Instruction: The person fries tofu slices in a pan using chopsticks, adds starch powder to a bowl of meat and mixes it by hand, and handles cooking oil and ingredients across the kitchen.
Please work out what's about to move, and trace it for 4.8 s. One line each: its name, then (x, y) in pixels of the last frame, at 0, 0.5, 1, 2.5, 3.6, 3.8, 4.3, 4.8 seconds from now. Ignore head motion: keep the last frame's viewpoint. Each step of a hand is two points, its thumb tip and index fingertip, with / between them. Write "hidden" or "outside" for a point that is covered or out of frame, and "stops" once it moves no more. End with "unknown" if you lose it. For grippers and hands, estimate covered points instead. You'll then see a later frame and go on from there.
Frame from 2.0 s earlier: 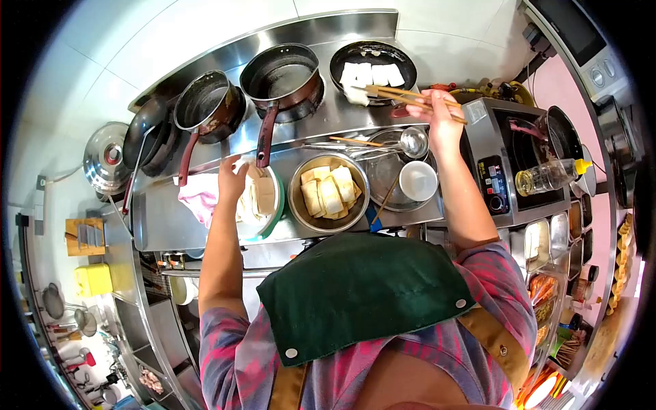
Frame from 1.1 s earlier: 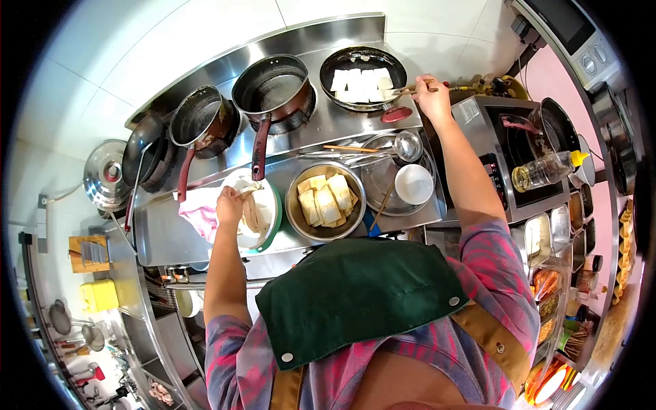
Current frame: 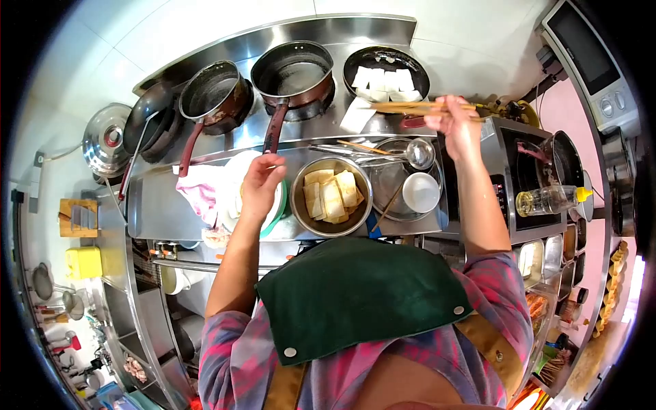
wooden chopsticks: (420, 109) (399, 54) (392, 60) (397, 157) (429, 61) (431, 69) (414, 61) (393, 64)
white tofu slice: (357, 115) (382, 56) (367, 64) (374, 62) stops
white tofu slice: hidden hidden hidden (311, 178) (396, 59) (401, 67) (401, 66) hidden
left hand: (281, 169)/(278, 159) (234, 201)/(230, 196) (225, 206)/(222, 202) (294, 181)/(296, 171) (270, 206)/(265, 190) (265, 210)/(259, 195) (273, 208)/(268, 192) (269, 213)/(264, 199)
right hand: (451, 96)/(440, 100) (408, 48)/(406, 52) (401, 56)/(401, 58) (421, 137)/(407, 142) (443, 55)/(439, 57) (442, 62)/(439, 64) (424, 59)/(420, 61) (391, 62)/(391, 64)

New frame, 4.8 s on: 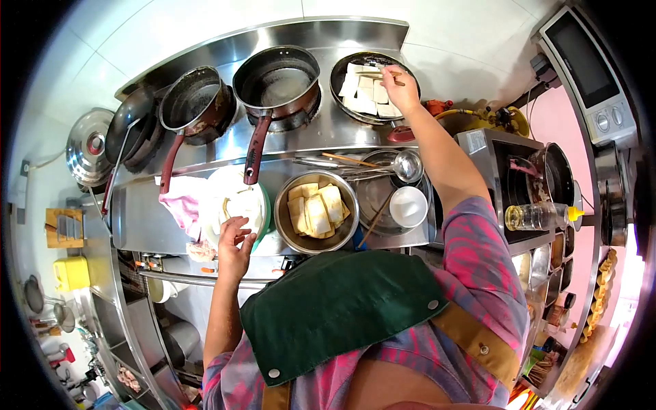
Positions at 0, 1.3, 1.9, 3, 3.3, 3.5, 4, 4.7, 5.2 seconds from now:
wooden chopsticks: (383, 74) (368, 79) (401, 67) hidden hidden hidden hidden hidden hidden
round wooden stool: hidden hidden hidden (261, 394) (261, 394) (261, 394) (253, 398) (260, 402) (275, 408)
left hand: (253, 235)/(248, 220) (259, 235)/(252, 219) (253, 235)/(247, 218) (239, 306)/(241, 304) (239, 343)/(237, 344) (235, 364)/(234, 364) (242, 409)/(247, 405) outside/(280, 407) (288, 405)/(298, 398)
right hand: (382, 72)/(381, 74) (370, 76)/(369, 78) (409, 66)/(409, 67) (293, 77)/(293, 80) (275, 99)/(276, 85) (230, 193)/(223, 181) (169, 371)/(168, 372) (163, 381)/(164, 381) outside

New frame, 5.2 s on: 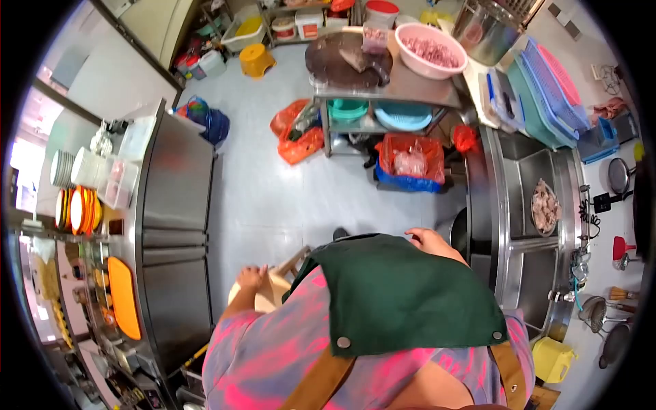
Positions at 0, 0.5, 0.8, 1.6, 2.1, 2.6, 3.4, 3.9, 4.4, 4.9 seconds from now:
round wooden stool: (264, 293) (242, 307) stops
small clear tub of sliced meat: (375, 39) (375, 39) (373, 35) (159, 111) (127, 168) stops
translucent plastic box lid: (136, 138) (136, 138) (136, 138) (136, 138) (136, 138) (144, 138) (118, 176) (121, 176) (131, 187) (124, 183)
left hand: (264, 268)/(257, 271) (261, 233)/(261, 240) (258, 244)/(257, 251) (183, 224)/(183, 227) (153, 237)/(153, 238) (107, 207)/(105, 210) (113, 195)/(113, 200) (99, 193)/(99, 197) (102, 196)/(103, 198) (115, 151)/(109, 153)
right hand: (411, 242)/(409, 234) (372, 58)/(367, 62) (371, 30)/(366, 28) (162, 107)/(159, 110) (117, 159)/(120, 158) (153, 116)/(155, 117) (125, 150)/(128, 149) (114, 149)/(114, 150) (134, 139)/(135, 137) (311, 90)/(314, 92)

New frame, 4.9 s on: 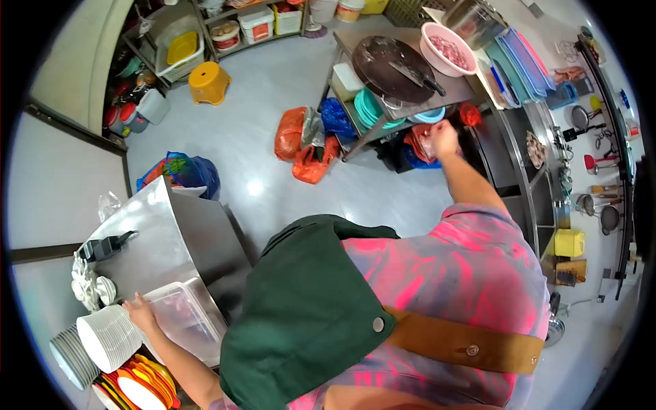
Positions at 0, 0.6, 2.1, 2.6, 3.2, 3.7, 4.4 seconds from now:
small clear tub of sliced meat: (185, 307) (185, 307) (205, 298) (204, 300) (207, 292) hidden hidden
large clear plastic food box: (187, 322) (187, 322) (191, 316) (191, 317) (199, 312) (208, 324) (334, 371)
translucent plastic box lid: (182, 322) (176, 325) (185, 324) (184, 324) (192, 320) (202, 337) (327, 387)
stainless steel fridge door: hidden hidden hidden hidden hidden (306, 385) (368, 399)
left hand: (136, 292)/(125, 300) (221, 356)/(217, 358) (166, 357)/(167, 354) (160, 354)/(164, 352) (222, 350)/(218, 345) (278, 371)/(280, 381) (369, 357)/(364, 360)
right hand: (435, 127)/(436, 128) (224, 211)/(218, 211) (133, 302)/(140, 299) (134, 305)/(138, 301) (209, 286)/(198, 280) (224, 316)/(220, 313) (335, 378)/(332, 369)

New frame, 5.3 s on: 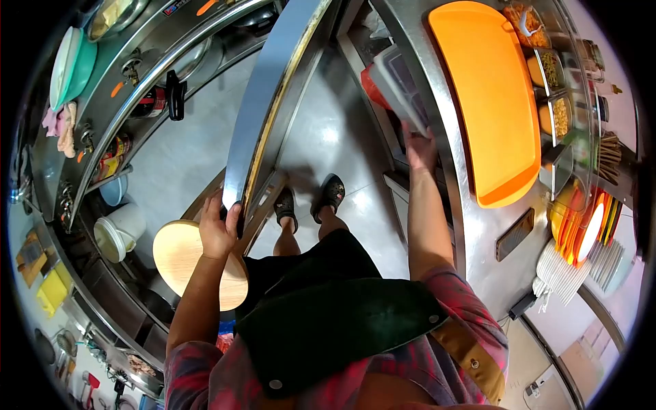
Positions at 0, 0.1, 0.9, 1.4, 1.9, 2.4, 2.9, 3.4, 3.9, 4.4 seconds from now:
large clear plastic food box: (400, 88) (410, 129) hidden hidden hidden hidden hidden hidden hidden hidden
stainless steel fridge door: (275, 97) (272, 95) (313, 86) (393, 125) stops
left hand: (237, 205)/(223, 191) (237, 205)/(225, 193) (307, 223)/(292, 197) (402, 291)/(401, 277) (428, 363)/(433, 358) (436, 370)/(437, 368) (434, 359)/(437, 355) (426, 361)/(427, 358) (425, 363)/(425, 360) (408, 363)/(408, 362)
right hand: (431, 124)/(422, 112) (437, 113)/(432, 102) (394, 267)/(404, 260) (358, 337)/(362, 333) (343, 369)/(341, 367) (345, 344)/(343, 344) (378, 373)/(377, 370) (395, 369)/(396, 366) (399, 356)/(396, 354) (388, 359)/(387, 358)

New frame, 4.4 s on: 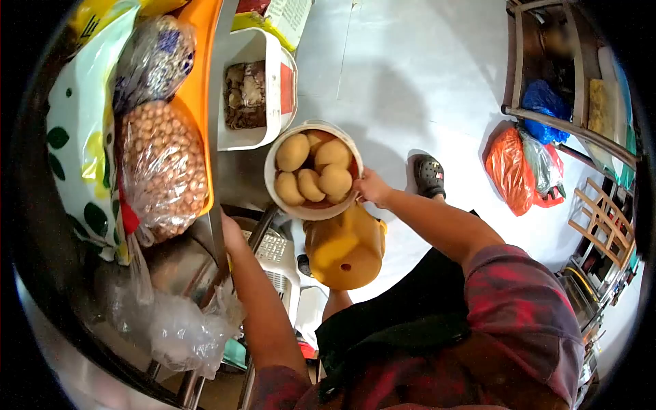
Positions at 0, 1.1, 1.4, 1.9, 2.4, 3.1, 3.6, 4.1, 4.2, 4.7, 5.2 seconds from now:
white bucket of potatoes: (314, 170) (341, 133) (341, 133) (341, 133) hidden hidden hidden hidden hidden hidden hidden
white tub with red lid: hidden hidden hidden (319, 218) (597, 364) hidden hidden hidden hidden hidden hidden
left hand: (217, 213)/(212, 210) (204, 193)/(205, 189) (209, 194)/(210, 190) (307, 257)/(305, 251) unknown
right hand: (351, 183)/(346, 174) (492, 270)/(487, 246) (491, 283)/(488, 261) (486, 281)/(483, 260) unknown

